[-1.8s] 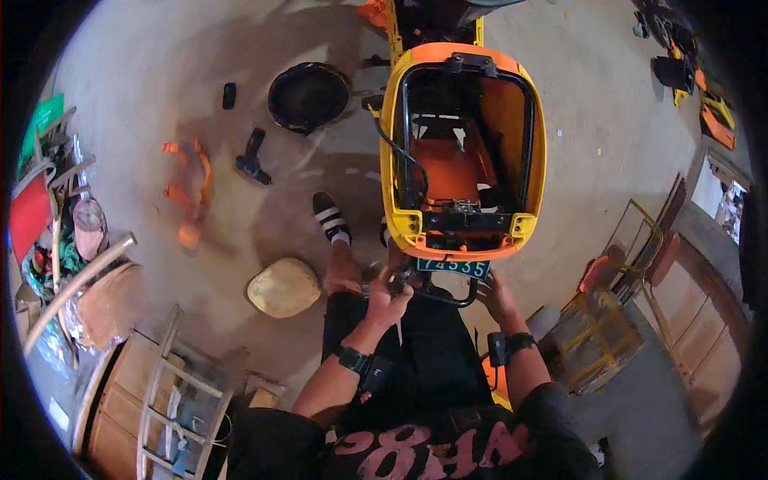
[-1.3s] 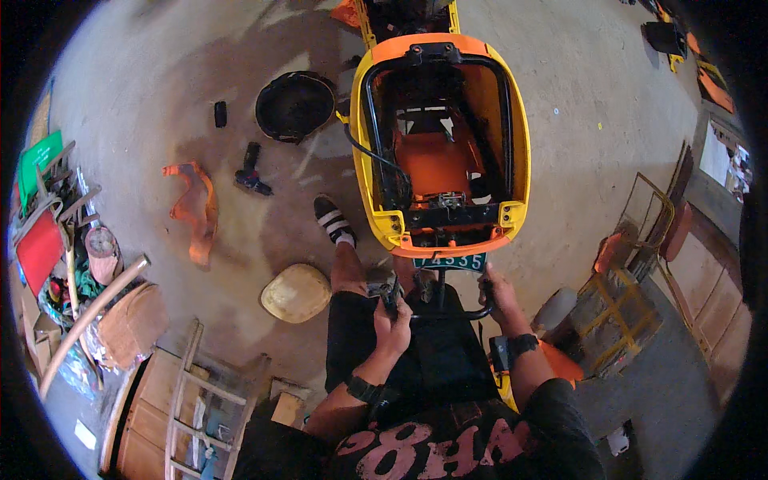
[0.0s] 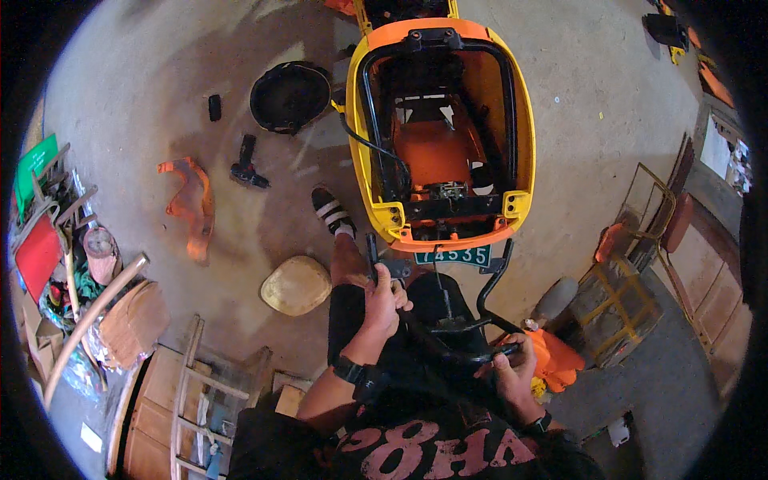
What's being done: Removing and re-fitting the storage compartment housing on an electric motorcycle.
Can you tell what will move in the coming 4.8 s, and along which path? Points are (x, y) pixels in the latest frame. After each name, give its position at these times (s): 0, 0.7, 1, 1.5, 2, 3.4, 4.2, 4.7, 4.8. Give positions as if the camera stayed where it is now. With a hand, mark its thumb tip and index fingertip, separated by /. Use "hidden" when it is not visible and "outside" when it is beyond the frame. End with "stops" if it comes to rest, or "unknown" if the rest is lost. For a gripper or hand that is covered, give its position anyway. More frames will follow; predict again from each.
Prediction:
black tubular metal rear rack: (451, 329) (458, 330) (463, 338) (460, 293) (459, 289) (452, 298) (461, 295) stops
left hand: (377, 263)/(393, 282) (381, 269)/(396, 297) (362, 284)/(389, 312) (367, 223)/(367, 228) (370, 230)/(370, 236) (371, 227)/(373, 224) (364, 221)/(368, 233) (346, 196)/(350, 203) (341, 184)/(347, 190)
right hand: (497, 355)/(508, 343) (489, 371)/(506, 355) (474, 408)/(498, 380) (458, 379)/(491, 341) (522, 305)/(533, 273) (545, 201)/(539, 191) (542, 188)/(537, 182) (540, 173)/(534, 181) (538, 167)/(534, 181)

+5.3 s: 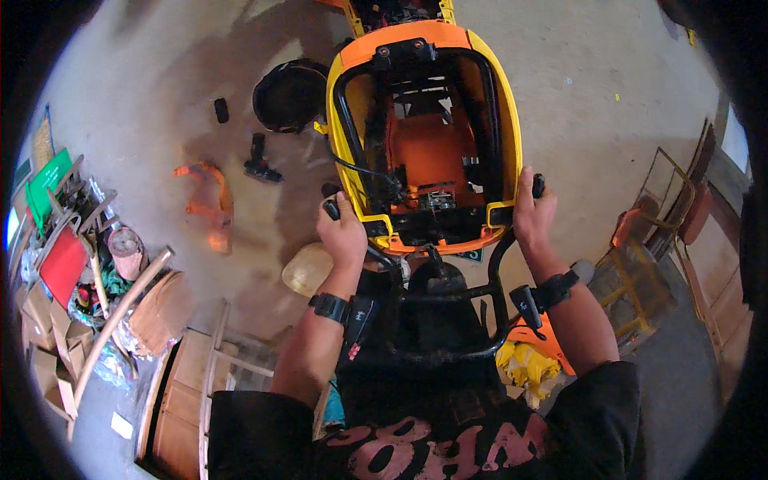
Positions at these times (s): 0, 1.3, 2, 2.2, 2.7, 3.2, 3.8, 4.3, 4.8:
left hand: (340, 195)/(342, 198) (339, 194)/(338, 198) (337, 193)/(340, 196) (346, 200)/(354, 206) (355, 205)/(382, 212) (349, 206)/(360, 214) (345, 198)/(352, 208) (345, 205)/(352, 216) (344, 204)/(349, 214)
right hand: (524, 168)/(521, 190) (529, 169)/(523, 183) (532, 164)/(524, 177) (535, 164)/(528, 174) (537, 160)/(529, 173) (536, 166)/(533, 174) (530, 167)/(528, 177) (528, 169)/(526, 180) (524, 170)/(525, 182)

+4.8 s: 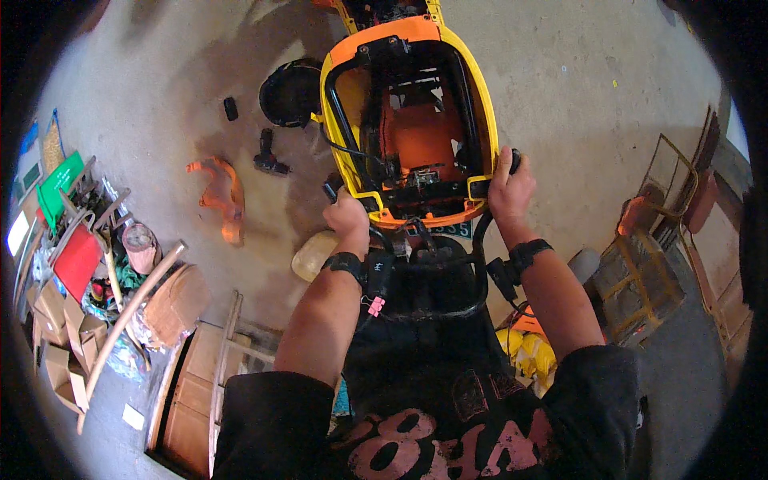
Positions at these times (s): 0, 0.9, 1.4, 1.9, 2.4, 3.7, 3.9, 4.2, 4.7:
black tubular metal rear rack: (430, 263) (431, 267) (432, 263) (435, 263) (436, 261) (475, 250) (473, 249) (475, 251) (478, 259)
left hand: (343, 186)/(349, 196) (338, 187)/(343, 205) (341, 183)/(346, 193) (341, 183)/(349, 193) (344, 184)/(347, 195) (353, 177)/(361, 170) (352, 180)/(358, 173) (350, 186)/(355, 174) (301, 187)/(320, 183)
right hand: (506, 149)/(510, 161) (507, 150)/(509, 163) (507, 147)/(510, 159) (508, 146)/(511, 160) (511, 146)/(511, 157) (533, 142)/(518, 143) (532, 144)/(519, 142) (538, 157)/(534, 144) (559, 209)/(544, 206)

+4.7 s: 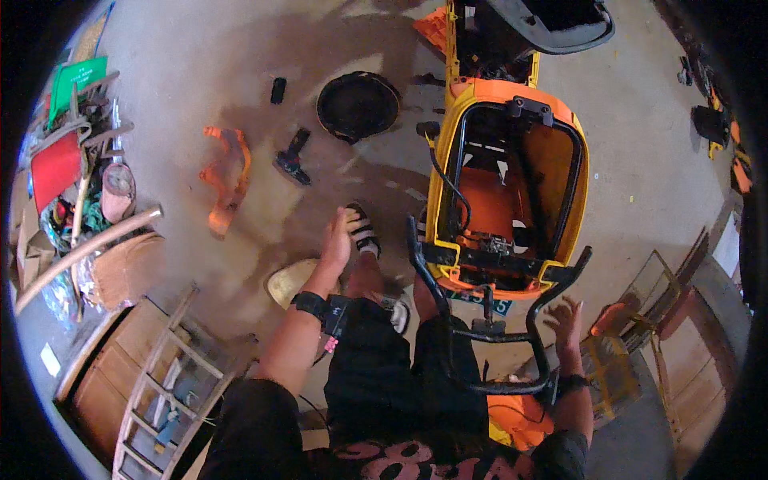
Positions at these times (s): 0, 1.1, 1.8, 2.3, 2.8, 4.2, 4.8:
left hand: (340, 206)/(356, 210) (353, 116)/(352, 115) (351, 108)/(355, 108) (348, 105)/(352, 104) (358, 101)/(362, 93) (360, 96)/(355, 97) (351, 112)/(351, 104)
right hand: (578, 301)/(562, 297) (417, 328)/(411, 330) (411, 245)/(414, 243) (415, 225)/(414, 227) stops

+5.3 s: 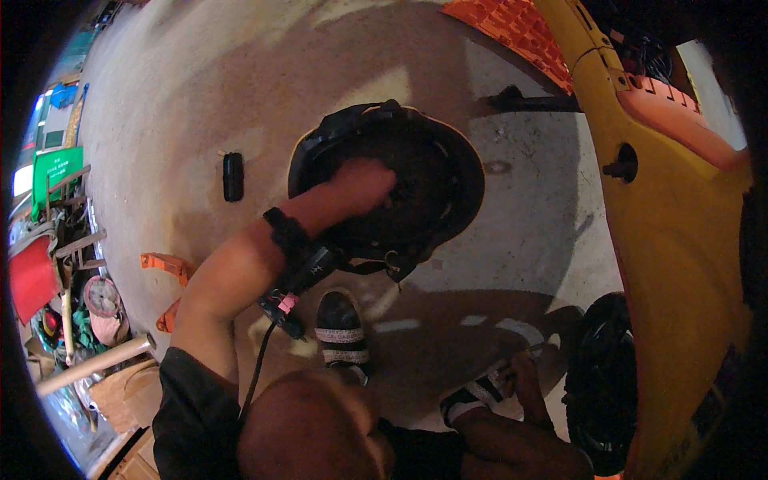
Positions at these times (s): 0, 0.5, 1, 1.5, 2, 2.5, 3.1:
small dark bolts: hidden hidden (360, 154) (378, 165) (391, 173) (398, 180) (409, 190)
left hand: (383, 205)/(380, 189) (383, 200)/(377, 188) (381, 151)/(383, 163) (400, 199)/(401, 189) (393, 185)/(397, 179) (391, 201)/(398, 192) (410, 203)/(413, 184)

